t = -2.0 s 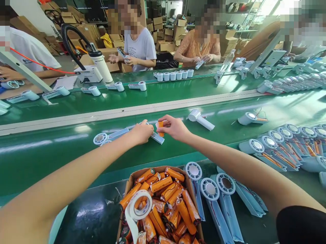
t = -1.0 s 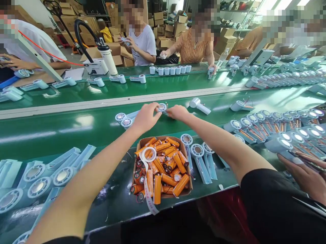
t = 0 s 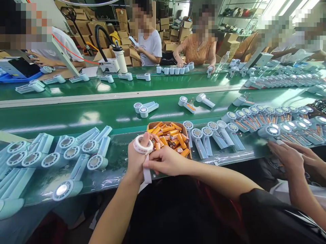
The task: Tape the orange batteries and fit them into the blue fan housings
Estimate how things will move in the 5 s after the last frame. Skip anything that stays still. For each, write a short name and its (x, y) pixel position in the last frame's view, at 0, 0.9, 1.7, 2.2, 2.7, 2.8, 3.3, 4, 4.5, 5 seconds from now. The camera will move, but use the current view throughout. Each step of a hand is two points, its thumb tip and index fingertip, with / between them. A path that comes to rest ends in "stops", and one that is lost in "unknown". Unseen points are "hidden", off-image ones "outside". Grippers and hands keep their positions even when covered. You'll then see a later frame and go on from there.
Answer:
small white tape roll: (143, 144) (150, 174) (165, 168) (168, 154) (170, 136) stops
orange battery: hidden (163, 144) (176, 155) (189, 138) (212, 106) (213, 99) (181, 104) (181, 111) (181, 112) (184, 110)
light blue fan housing: (148, 110) (148, 110) (148, 110) (148, 110) (165, 104) (167, 102) (170, 112) (174, 112) (177, 111) (180, 110)
left hand: (152, 131)/(150, 139) (145, 170)/(150, 158) (164, 159)/(173, 134) (176, 154)/(173, 153) (170, 110)/(166, 110) (168, 109)/(164, 109) (168, 114)/(168, 114) (172, 114)/(172, 114) (177, 110)/(174, 111) (178, 122)/(178, 121)
right hand: (140, 175)/(152, 173) (162, 156)/(162, 141) (171, 166)/(179, 165) (189, 138)/(181, 135) (212, 107)/(214, 105) (211, 102)/(216, 102) (176, 109)/(177, 104) (178, 115)/(176, 113) (179, 116)/(176, 114) unknown

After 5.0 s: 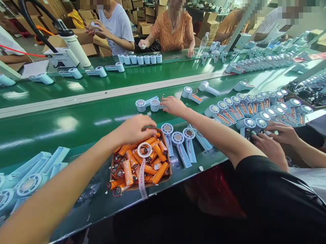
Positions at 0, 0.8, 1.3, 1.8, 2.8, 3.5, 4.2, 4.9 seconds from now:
small white tape roll: (145, 150) (106, 191) (126, 189) (138, 197) (134, 208) (134, 231) (144, 189) (136, 162)
orange battery: (171, 109) (202, 97) stops
light blue fan housing: (167, 108) (195, 97) stops
orange battery: hidden hidden (149, 162) (136, 203) (136, 215) (157, 195) (155, 199) (198, 138)
left hand: (154, 128)/(155, 125) (108, 179)/(111, 170) (119, 186)/(128, 171) (136, 190)/(138, 167) (138, 196)/(141, 174) (138, 216)/(136, 188) (147, 182)/(142, 171) (139, 158)/(140, 157)

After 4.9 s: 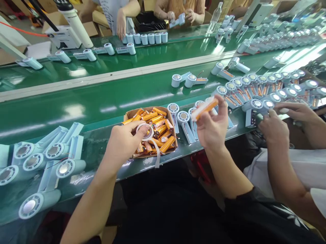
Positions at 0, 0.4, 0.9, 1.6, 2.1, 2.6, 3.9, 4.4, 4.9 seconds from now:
small white tape roll: (145, 131) (149, 130) (147, 129) (147, 129) (147, 129) (148, 130) (146, 159) (148, 158) hidden
orange battery: (205, 108) (205, 120) (214, 108) (160, 92) (167, 91) (179, 89) stops
light blue fan housing: (180, 79) (180, 79) (189, 67) (155, 95) (157, 92) (173, 89) stops
orange battery: hidden hidden hidden hidden hidden hidden (165, 141) (160, 146) (190, 123)
left hand: (148, 128)/(148, 130) (148, 125)/(148, 126) (187, 84)/(187, 78) (158, 98)/(155, 98) (159, 91)/(159, 90) (146, 135)/(149, 135) (139, 167)/(146, 163) (148, 166)/(151, 163) (140, 179)/(141, 177)
right hand: (204, 109)/(214, 95) (200, 127)/(206, 113) (216, 114)/(220, 106) (158, 95)/(157, 91) (158, 102)/(159, 101) (150, 138)/(158, 140) (158, 155)/(163, 155) (153, 151)/(151, 143) (186, 127)/(187, 118)

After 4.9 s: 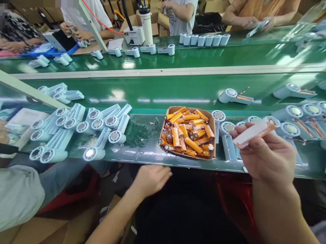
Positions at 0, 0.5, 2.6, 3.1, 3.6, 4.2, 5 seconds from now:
large white tape roll: hidden hidden outside outside outside (151, 231) (171, 201)
orange battery: (254, 134) (286, 152) hidden hidden hidden hidden hidden
light blue fan housing: (119, 131) (128, 129) hidden hidden hidden (229, 85) (229, 85)
left hand: (163, 169)/(164, 167) (129, 134)/(128, 129) unknown
right hand: (250, 136)/(248, 127) (270, 145)/(276, 142) unknown

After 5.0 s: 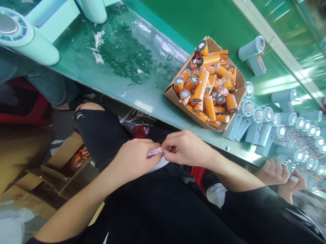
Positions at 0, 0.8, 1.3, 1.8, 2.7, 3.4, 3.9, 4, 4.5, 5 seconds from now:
large white tape roll: (157, 159) (159, 161) (146, 162) (151, 163) (160, 165) (161, 171) (153, 166) (151, 169) (179, 117) (196, 87)
orange battery: hidden hidden hidden hidden (276, 91) (195, 153) (191, 151) (189, 154) hidden outside
left hand: (157, 151)/(156, 158) (159, 155)/(157, 162) (136, 160)/(143, 152) unknown
right hand: (165, 150)/(165, 155) (167, 155)/(167, 159) (186, 148)/(187, 154) (235, 109)/(223, 102) (248, 106)/(240, 104) (191, 160)/(184, 151) (188, 155)/(183, 147) (187, 156)/(181, 148) unknown

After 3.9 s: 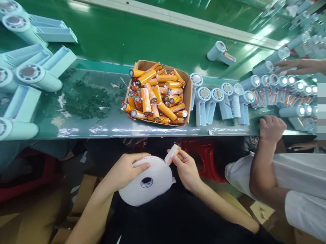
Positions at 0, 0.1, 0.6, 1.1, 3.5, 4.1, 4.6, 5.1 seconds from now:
large white tape roll: (146, 181) (145, 185) (138, 135) (142, 107) (138, 105) (94, 98) (60, 109) (75, 106)
orange battery: (173, 154) (172, 157) hidden (250, 80) hidden (197, 11) stops
light blue fan housing: (47, 72) (47, 72) (47, 72) (43, 66) (171, 32) (186, 2) stops
left hand: (149, 164)/(151, 159) (149, 166)/(153, 161) (139, 107)/(140, 89) (50, 77)/(52, 80) (123, 118)/(142, 85) (111, 133)/(99, 99) (90, 139)/(60, 113) unknown
right hand: (169, 159)/(167, 152) (168, 160)/(165, 155) (287, 73)/(287, 53) (235, 92)/(258, 91) (168, 46)/(168, 48) (167, 152)/(169, 155) (149, 180)/(160, 173) (167, 80)/(166, 77)

